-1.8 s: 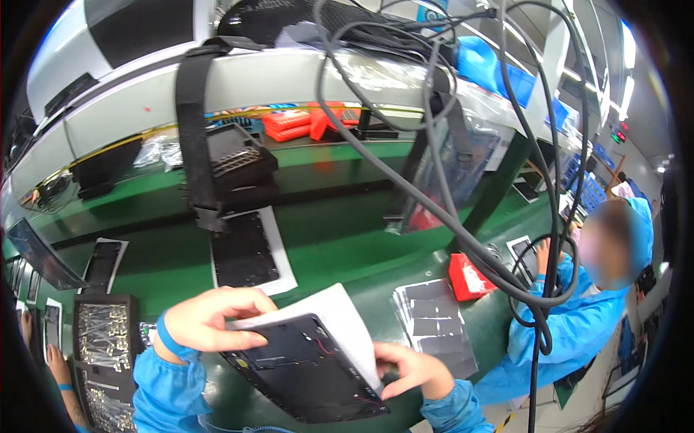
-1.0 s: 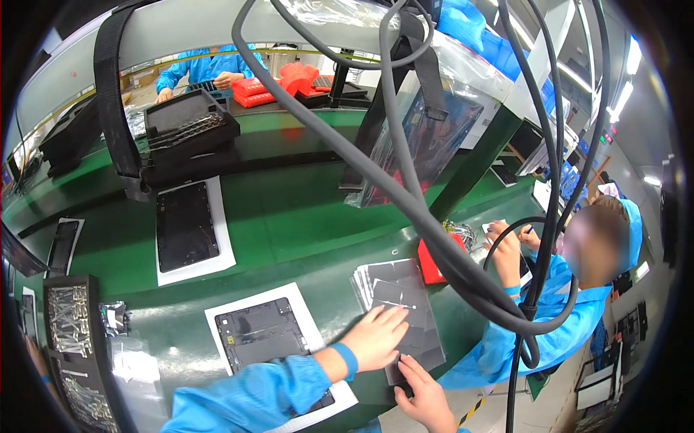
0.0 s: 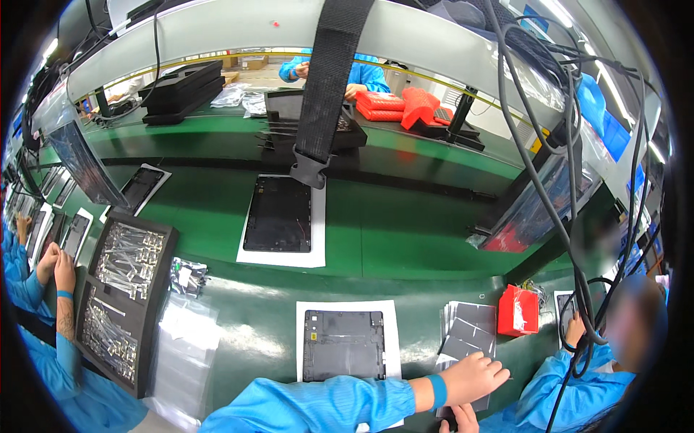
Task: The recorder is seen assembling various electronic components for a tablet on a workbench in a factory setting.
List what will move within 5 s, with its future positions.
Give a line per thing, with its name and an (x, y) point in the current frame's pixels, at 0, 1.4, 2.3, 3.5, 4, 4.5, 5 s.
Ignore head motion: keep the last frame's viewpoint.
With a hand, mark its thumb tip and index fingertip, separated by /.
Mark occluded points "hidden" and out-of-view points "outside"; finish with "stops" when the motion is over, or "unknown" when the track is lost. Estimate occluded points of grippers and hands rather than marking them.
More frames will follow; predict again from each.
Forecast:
left hand: (484, 383)/(492, 375) (357, 322)/(349, 319) (359, 333)/(353, 330) (359, 332)/(353, 331) (357, 343)/(356, 334) (353, 340)/(359, 333) (353, 345)/(362, 337)
right hand: (448, 422)/(453, 403) (381, 369)/(370, 349) (380, 377)/(369, 356) (379, 375)/(368, 351) (378, 373)/(368, 350) (381, 373)/(371, 351) (382, 376)/(372, 356)

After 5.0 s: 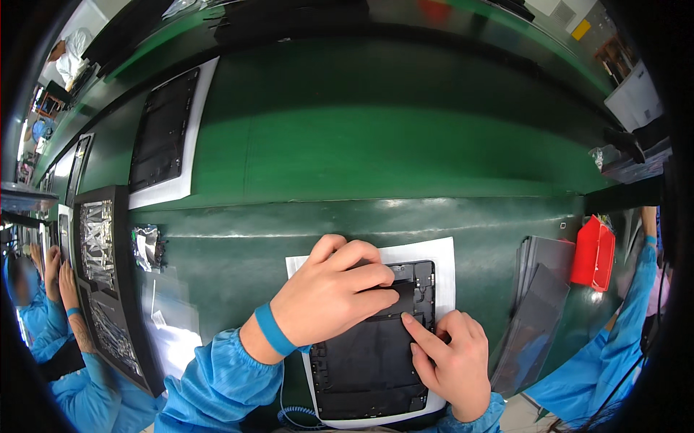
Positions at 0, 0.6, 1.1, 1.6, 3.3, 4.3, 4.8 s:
left hand: (377, 310)/(390, 300) (366, 312)/(380, 299) (377, 315)/(377, 295) (382, 300)/(380, 270) (403, 261)/(394, 200) (366, 243)/(369, 238) (373, 225)/(376, 224)
right hand: (419, 347)/(407, 322) (410, 356)/(399, 324) (410, 353)/(399, 322) (419, 339)/(406, 310) (451, 267)/(452, 252) (397, 276)/(409, 289) (425, 259)/(441, 254)

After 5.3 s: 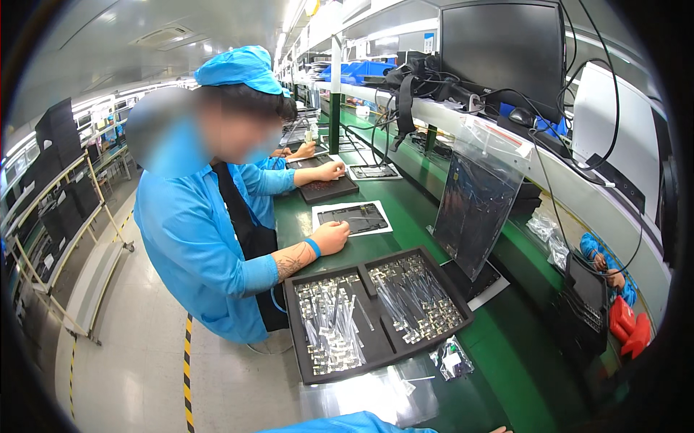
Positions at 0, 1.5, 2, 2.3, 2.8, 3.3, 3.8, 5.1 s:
black tablet back cover on white foam sheet: hidden (548, 393) (550, 361) stops
left hand: outside (540, 399)/(552, 378) (497, 431)/(508, 413) outside outside (507, 432)/(521, 422) outside unknown
right hand: outside (544, 417)/(538, 418) outside unknown

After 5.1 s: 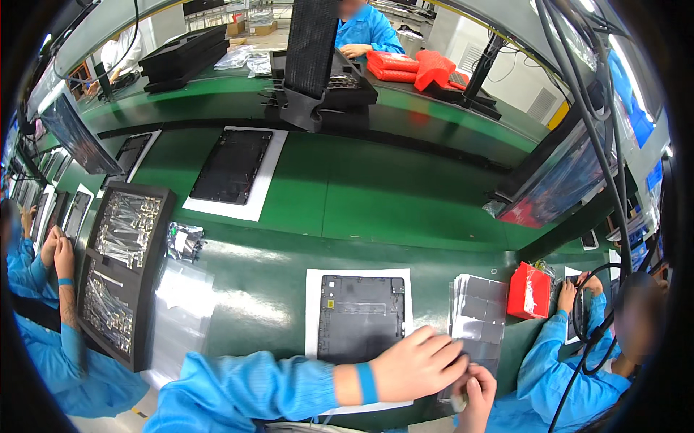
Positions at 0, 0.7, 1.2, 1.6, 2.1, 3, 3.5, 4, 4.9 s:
black adhesive patch: hidden (365, 330) (376, 298) (376, 300) (376, 302) (375, 300) (370, 295) (370, 295) hidden
small pressing tool: hidden hidden hidden hidden hidden hidden hidden (431, 334) (391, 286)
left hand: (446, 373)/(459, 357) (352, 325)/(350, 312) (367, 298)/(367, 292) (366, 302)/(366, 297) (364, 303)/(366, 298) (363, 302)/(369, 299) (360, 305)/(370, 279) (370, 305)/(374, 265) (348, 259)/(354, 251)
right hand: (470, 381)/(466, 372) (392, 355)/(395, 341) (389, 346)/(382, 321) (388, 349)/(382, 322) (386, 350)/(381, 323) (384, 343)/(382, 315) (384, 323)/(391, 291) (441, 314)/(436, 311) (377, 294)/(386, 292)

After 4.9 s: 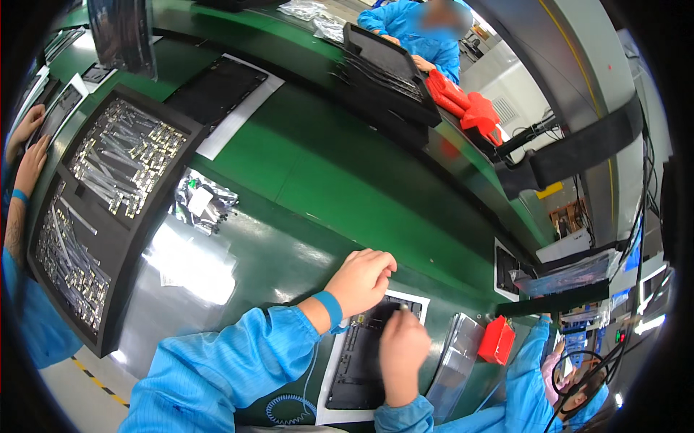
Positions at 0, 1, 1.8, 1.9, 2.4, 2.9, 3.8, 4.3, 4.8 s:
black tablet back cover on white foam sheet: (367, 355) (404, 291) (407, 186) stops
black tablet back cover on white foam sheet: (510, 271) (510, 271) (510, 271) (510, 271) (500, 261) (473, 274) (444, 382) (390, 361) (389, 348)
left hand: (380, 276)/(387, 270) (368, 224)/(361, 222) (341, 231)/(337, 233) (341, 231)/(337, 234) (356, 244)/(351, 244) (403, 289)/(398, 284) (406, 330)/(417, 319) (377, 302)/(383, 291) (434, 368)/(446, 356)
right hand: (391, 314)/(397, 313) (430, 304)/(427, 299) (465, 270)/(473, 268) (469, 275)/(476, 270) (467, 277)/(476, 270) (409, 303)/(412, 296) (403, 392)/(402, 379) (442, 387)/(450, 383) (417, 397)/(427, 389)

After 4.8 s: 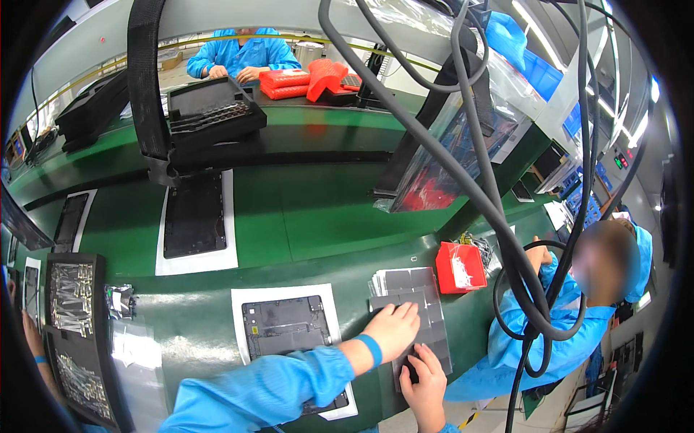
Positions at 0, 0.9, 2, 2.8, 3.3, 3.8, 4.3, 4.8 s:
black adhesive patch: hidden (431, 343) (285, 313) (299, 316) (299, 316) (308, 321) stops
left hand: (404, 334)/(411, 316) (419, 362)/(421, 352) (279, 312)/(275, 306) (295, 313)/(292, 305) (295, 313)/(292, 306) (304, 316)/(301, 311) stops
right hand: (403, 370)/(409, 358) (415, 370)/(416, 361) (327, 358)/(326, 343) (326, 360)/(319, 332) (323, 354)/(330, 320) (334, 364)/(319, 340) stops

